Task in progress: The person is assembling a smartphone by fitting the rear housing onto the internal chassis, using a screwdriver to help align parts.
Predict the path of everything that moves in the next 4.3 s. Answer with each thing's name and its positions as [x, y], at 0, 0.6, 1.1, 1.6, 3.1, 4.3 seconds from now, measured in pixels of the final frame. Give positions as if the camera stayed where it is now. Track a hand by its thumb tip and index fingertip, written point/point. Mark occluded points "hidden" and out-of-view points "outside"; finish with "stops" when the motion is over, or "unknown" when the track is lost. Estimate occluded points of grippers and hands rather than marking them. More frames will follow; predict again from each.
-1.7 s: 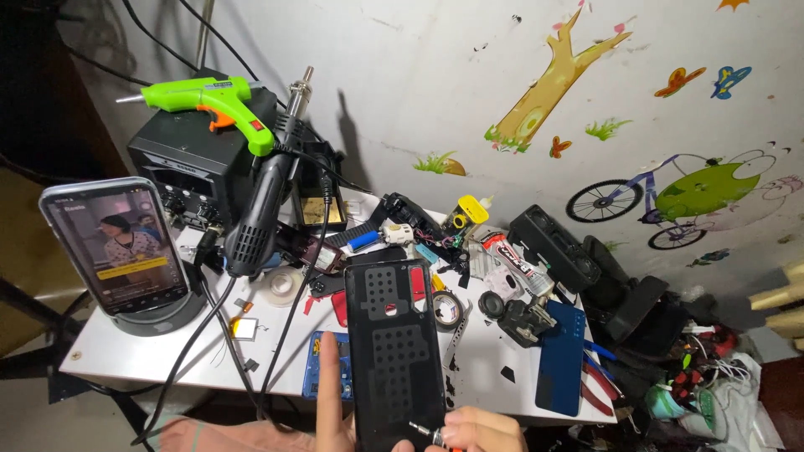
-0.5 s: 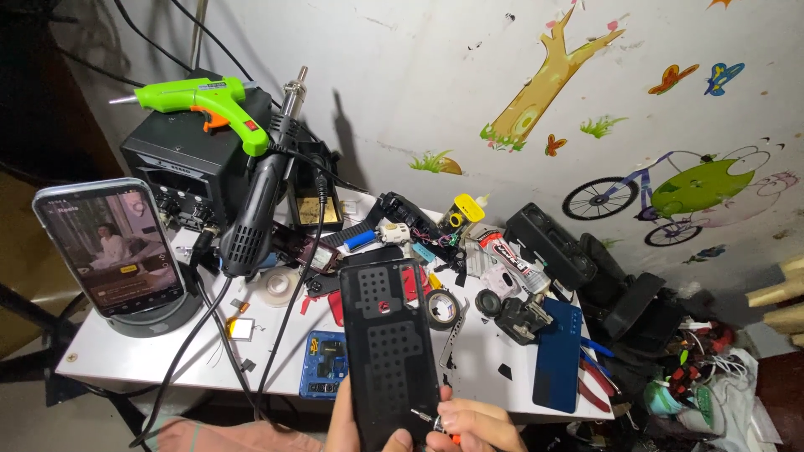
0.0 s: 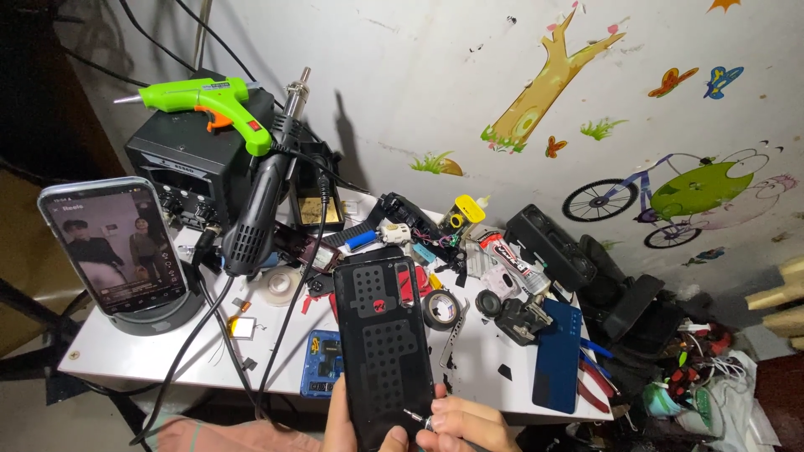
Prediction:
black phone rear housing: [384, 353] [380, 346] [374, 339] [357, 339] [352, 337] [350, 339]
orange and black screwdriver: [440, 431] [463, 436] [461, 431] [467, 423] [459, 422] [462, 419]
left hand: [401, 424]/[376, 362] [394, 416]/[380, 358] [387, 407]/[373, 353] [383, 403]/[364, 343] [382, 398]/[371, 350] [380, 401]/[345, 359]
right hand: [412, 442]/[433, 423] [403, 430]/[424, 420] [407, 420]/[415, 413] [409, 402]/[409, 386] [408, 400]/[408, 381] [407, 400]/[403, 388]

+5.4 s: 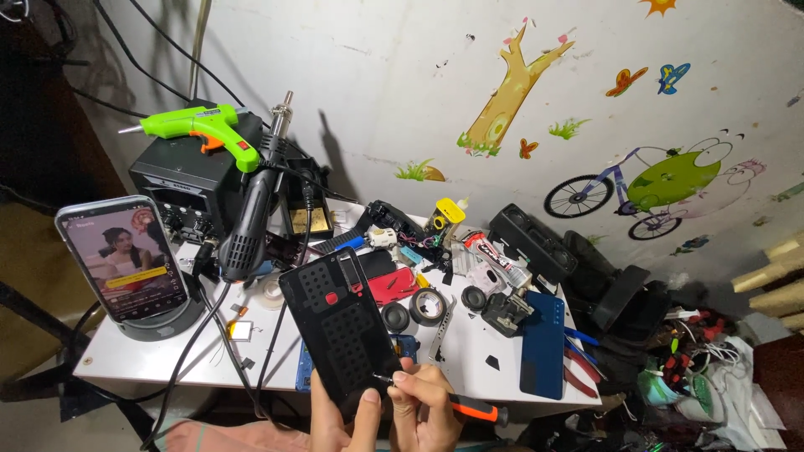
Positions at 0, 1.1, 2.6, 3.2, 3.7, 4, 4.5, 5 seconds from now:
black phone rear housing: [340, 334] [344, 336] [362, 334] [380, 357] [382, 356] [374, 343] [376, 354] [376, 359]
orange and black screwdriver: [446, 401] [446, 401] [453, 396] [427, 420] [494, 407] [526, 406] [471, 436] [450, 436]
left hand: [371, 393]/[336, 347] [370, 394]/[339, 354] [380, 393]/[358, 322] [383, 422]/[365, 326] [384, 426]/[391, 350] [378, 402]/[378, 341] [382, 423]/[378, 361] [389, 422]/[366, 366]
right hand: [396, 388]/[395, 381] [395, 387]/[395, 379] [414, 378]/[392, 376] [385, 400]/[391, 396] [419, 413]/[410, 401] [474, 401]/[482, 380] [431, 434]/[434, 423] [419, 435]/[430, 442]

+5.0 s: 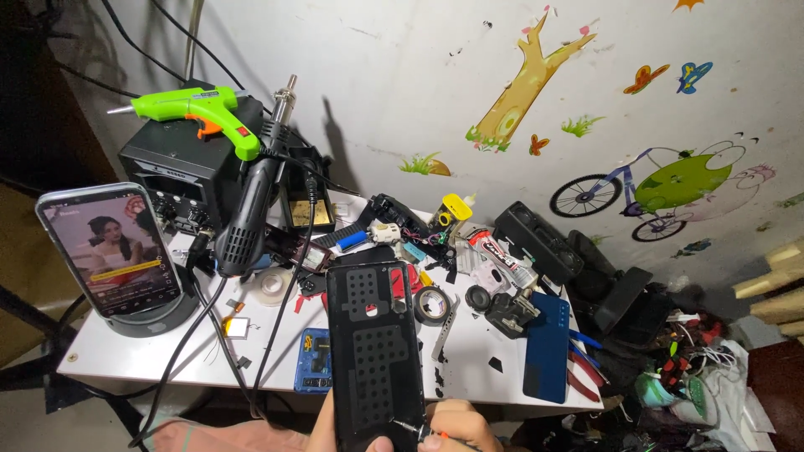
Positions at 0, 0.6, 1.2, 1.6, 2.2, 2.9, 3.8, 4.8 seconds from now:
black phone rear housing: [376, 360] [373, 358] [370, 358] [368, 358] [370, 353] [359, 348] [358, 345] [368, 345]
orange and black screwdriver: [450, 441] [423, 435] [439, 440] [433, 440] [440, 438] [453, 442] [450, 432] [465, 443]
left hand: [388, 428]/[364, 367] [389, 426]/[358, 362] [393, 427]/[358, 366] [387, 434]/[355, 365] [384, 424]/[366, 363] [374, 410]/[357, 363] stops
right hand: [417, 439]/[429, 447] [424, 431]/[435, 444] [418, 440]/[444, 451] [410, 441]/[434, 441] [408, 434]/[412, 439] [389, 434]/[404, 436] [389, 419]/[400, 422] [389, 420]/[417, 435]

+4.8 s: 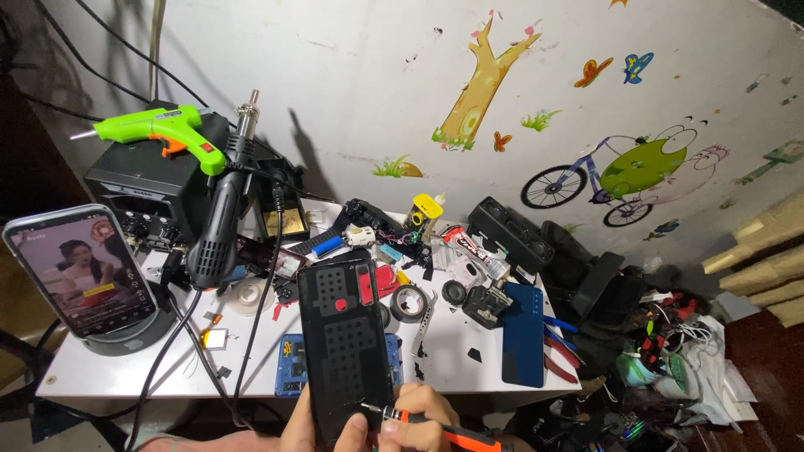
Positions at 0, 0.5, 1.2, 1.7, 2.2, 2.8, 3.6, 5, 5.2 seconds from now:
black phone rear housing: [348, 347] [345, 345] [340, 346] [339, 346] [338, 345] [333, 345] [329, 343] [353, 358] [353, 360]
orange and black screwdriver: [438, 429] [431, 420] [426, 419] [428, 419] [423, 417] [420, 417] [417, 414] [416, 421] [413, 425]
left hand: [357, 409]/[331, 368] [363, 405]/[353, 371] [361, 404]/[352, 368] [360, 406]/[347, 357] [353, 408]/[342, 371] [355, 408]/[338, 369] [353, 405]/[341, 371] [370, 424]/[355, 359] [373, 426]/[365, 366]
right hand: [366, 415]/[392, 426] [371, 409]/[384, 416] [376, 407]/[379, 411] [379, 406]/[379, 414] [378, 404]/[377, 411] [376, 405]/[374, 411] [371, 404]/[373, 410] [375, 402]/[361, 402] [379, 397]/[376, 409]

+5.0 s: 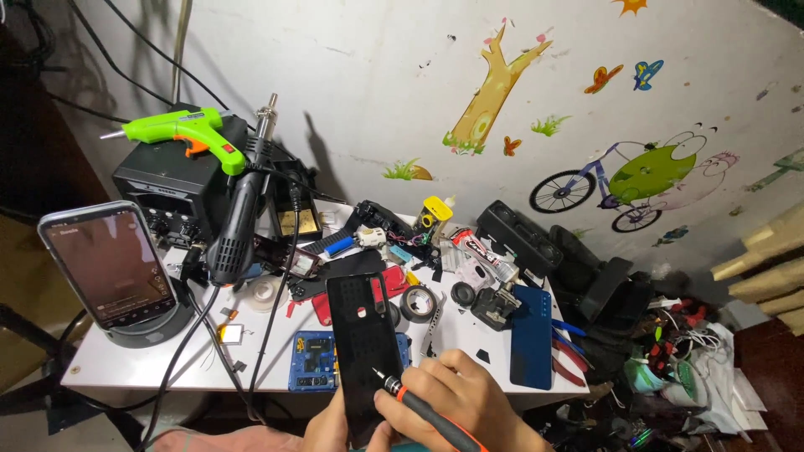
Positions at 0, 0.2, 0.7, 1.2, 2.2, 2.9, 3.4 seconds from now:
black phone rear housing: [368, 357] [368, 358] [420, 372] [471, 388] [437, 399] [455, 401] [436, 401]
orange and black screwdriver: [433, 417] [431, 420] [531, 360] [520, 383] stops
left hand: [384, 421]/[370, 357] [388, 422]/[379, 364] [415, 440]/[413, 371] [432, 435]/[433, 420] outside outside outside
right hand: [393, 398]/[379, 397] [398, 393]/[394, 404] [505, 374]/[497, 295] [492, 351]/[478, 300] [436, 372]/[428, 317] [474, 362]/[449, 320] [452, 376]/[431, 330]

